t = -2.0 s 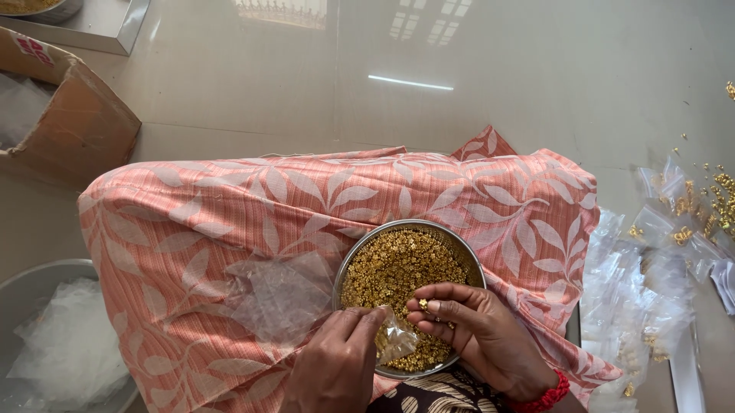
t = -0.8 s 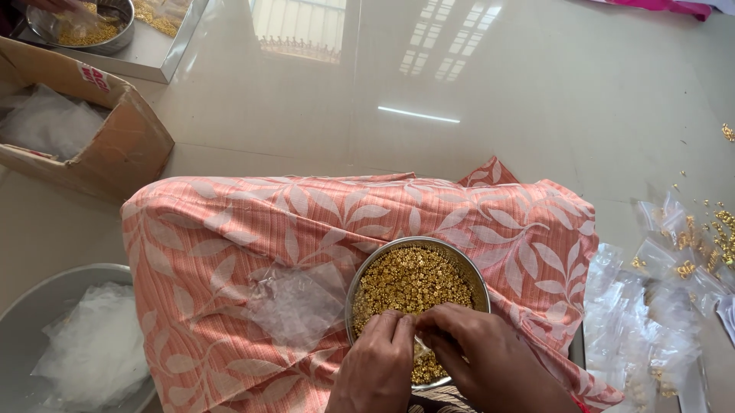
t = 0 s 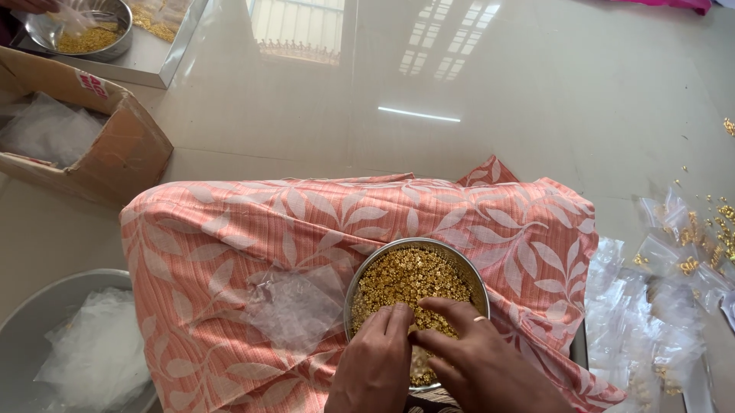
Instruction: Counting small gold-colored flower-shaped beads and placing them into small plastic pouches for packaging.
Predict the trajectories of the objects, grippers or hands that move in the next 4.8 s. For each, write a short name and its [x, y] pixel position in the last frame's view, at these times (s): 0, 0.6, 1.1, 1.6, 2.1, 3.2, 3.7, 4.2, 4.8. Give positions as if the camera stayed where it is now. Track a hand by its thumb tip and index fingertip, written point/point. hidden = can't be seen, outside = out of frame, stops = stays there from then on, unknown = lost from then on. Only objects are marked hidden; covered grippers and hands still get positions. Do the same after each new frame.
small clear plastic pouch: [420, 361] [422, 340] [437, 319] [464, 309] [704, 388] hidden hidden hidden hidden
small bunch of gold flower beads: hidden hidden [427, 332] [461, 320] hidden hidden hidden hidden hidden
left hand: [403, 335]/[405, 312] [418, 319]/[412, 295] [406, 316]/[410, 317] [413, 315]/[416, 318] [397, 311]/[397, 302] [328, 281]/[327, 269] [352, 265]/[355, 258] [372, 252]/[372, 242] [382, 284]/[382, 278]
right hand: [426, 362]/[412, 329] [431, 366]/[427, 352] [463, 351]/[466, 343] [501, 311]/[496, 301] [719, 388]/[723, 383] unknown

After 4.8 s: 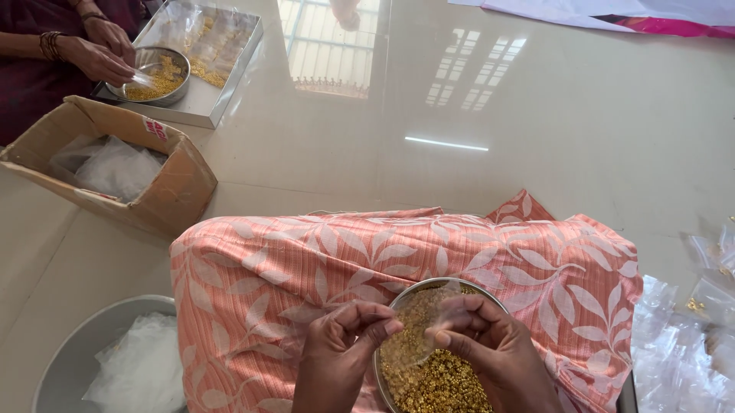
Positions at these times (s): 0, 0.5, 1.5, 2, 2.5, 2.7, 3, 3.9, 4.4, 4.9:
small clear plastic pouch: [416, 327] [421, 322] [415, 354] [400, 366] [412, 373] [416, 378] [419, 380] [437, 385] stops
left hand: [393, 326]/[394, 320] [408, 334]/[394, 333] [416, 353]/[415, 329] [386, 353]/[393, 338] [383, 360]/[399, 340] [389, 365]/[404, 348] [395, 362]/[406, 346] [413, 369]/[421, 350] [406, 372]/[416, 353] [410, 367]/[415, 350]
right hand: [450, 334]/[449, 310] [451, 345]/[459, 299] [418, 392]/[410, 366] [415, 410]/[403, 383] [431, 373]/[425, 339] [431, 372]/[430, 361] [452, 347]/[445, 336] [467, 334]/[448, 325] [462, 337]/[444, 323] [468, 339]/[441, 327]

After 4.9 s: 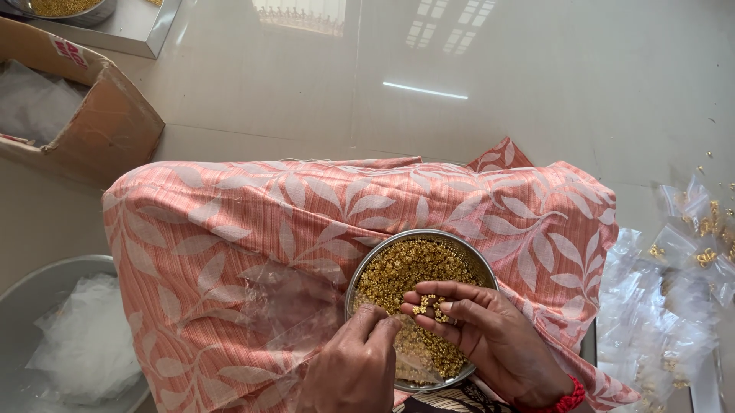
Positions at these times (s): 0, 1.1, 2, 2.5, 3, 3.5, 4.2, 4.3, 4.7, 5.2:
small clear plastic pouch: [411, 353] [415, 352] [416, 352] [416, 351] [415, 352] [415, 350] [432, 354] [432, 355] [436, 346] [421, 319]
small bunch of gold flower beads: [432, 307] [441, 309] [443, 307] [439, 308] [442, 307] [444, 308] hidden hidden hidden [423, 325]
left hand: [389, 335]/[393, 316] [393, 341]/[401, 315] [394, 342]/[403, 318] [394, 340]/[401, 318] [395, 339]/[403, 317] [395, 336]/[403, 314] [410, 335]/[412, 327] [405, 336]/[410, 320] [402, 326]/[413, 312] [390, 304]/[382, 269]
right hand: [449, 304]/[421, 291] [458, 309]/[429, 293] [460, 307]/[429, 290] [451, 313]/[429, 292] [460, 313]/[430, 291] [464, 313]/[434, 292] [462, 367]/[428, 340] [462, 370]/[429, 330] [477, 333]/[457, 299] [472, 344]/[445, 292]

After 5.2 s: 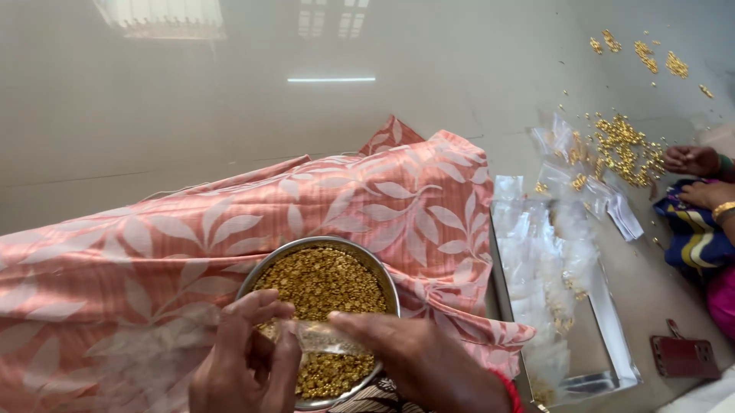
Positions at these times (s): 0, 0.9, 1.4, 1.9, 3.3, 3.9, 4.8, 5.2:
small clear plastic pouch: hidden [303, 361] [282, 378] [291, 359] [286, 314] [290, 326] [316, 366] [300, 363]
left hand: [287, 331]/[270, 296] [282, 340]/[274, 306] [255, 363]/[252, 334] [262, 354]/[245, 312] [287, 360]/[283, 318] [304, 356]/[303, 333] [306, 363]/[307, 348] [284, 361]/[290, 337]
right hand: [385, 346]/[348, 301] [557, 298]/[572, 318] [318, 378]/[299, 328] [312, 358]/[305, 341] [312, 338]/[308, 317] [321, 348]/[324, 336] [326, 364]/[316, 327] [342, 365]/[330, 339]

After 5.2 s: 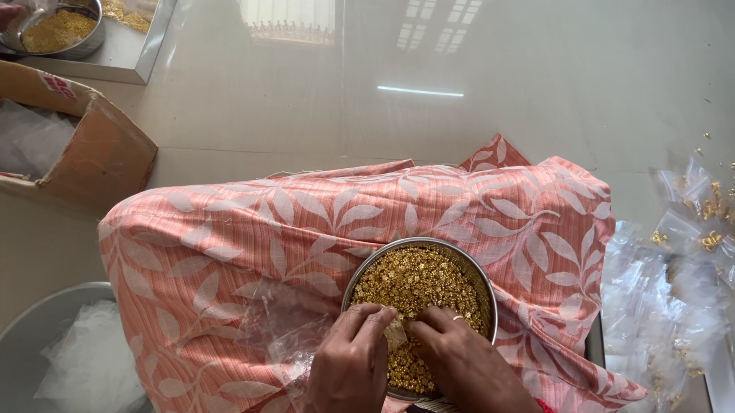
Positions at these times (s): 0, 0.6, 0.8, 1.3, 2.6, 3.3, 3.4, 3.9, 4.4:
small clear plastic pouch: [395, 334] [400, 332] [400, 333] [400, 333] [401, 330] [404, 330] [406, 330] [414, 336] [412, 328]
small bunch of gold flower beads: hidden [423, 317] [426, 316] [437, 323] [432, 315] [433, 312] [435, 312] hidden hidden
left hand: [381, 329]/[388, 309] [386, 331]/[394, 308] [386, 333]/[394, 309] [386, 334]/[393, 309] [387, 330]/[395, 307] [391, 326]/[396, 304] [392, 325]/[398, 304] [402, 329]/[405, 306] [398, 328]/[402, 303]
right hand: [422, 350]/[412, 324] [443, 311]/[423, 302] [443, 306]/[421, 301] [442, 305]/[425, 299] [450, 300]/[426, 289] [451, 298]/[428, 285] [457, 293]/[430, 284] [425, 346]/[416, 328] [418, 351]/[413, 320]

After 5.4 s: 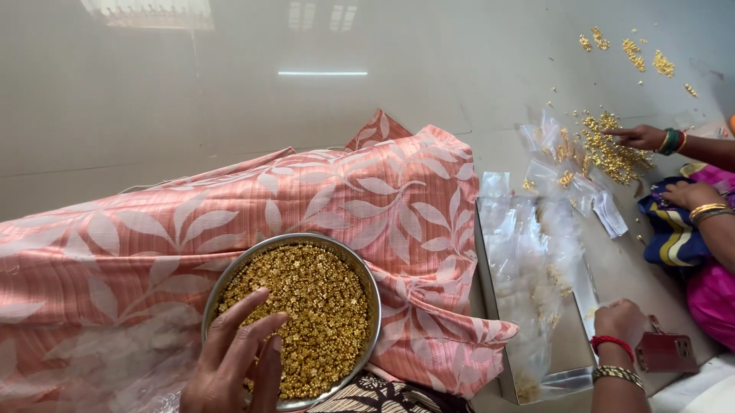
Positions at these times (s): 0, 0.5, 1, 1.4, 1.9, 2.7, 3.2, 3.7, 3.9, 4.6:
small clear plastic pouch: hidden hidden [194, 383] [180, 389] [218, 349] [228, 362] [246, 359] [248, 373] [268, 365] [263, 365]
left hand: [275, 343]/[279, 317] [208, 349]/[208, 316] [211, 387]/[170, 351] [198, 383]/[185, 371] [199, 380]/[206, 347] [206, 363]/[217, 368] [224, 357]/[231, 353] [236, 366]/[233, 347] [250, 370]/[253, 355] [239, 375]/[247, 347]
right hand: [608, 306]/[610, 307] [589, 265]/[596, 268] [467, 209]/[461, 202] [307, 315]/[292, 296] [261, 352]/[257, 324] [244, 409]/[239, 341] [271, 357]/[264, 338] [267, 379]/[267, 356] [280, 361]/[277, 343] [275, 330]/[270, 298]

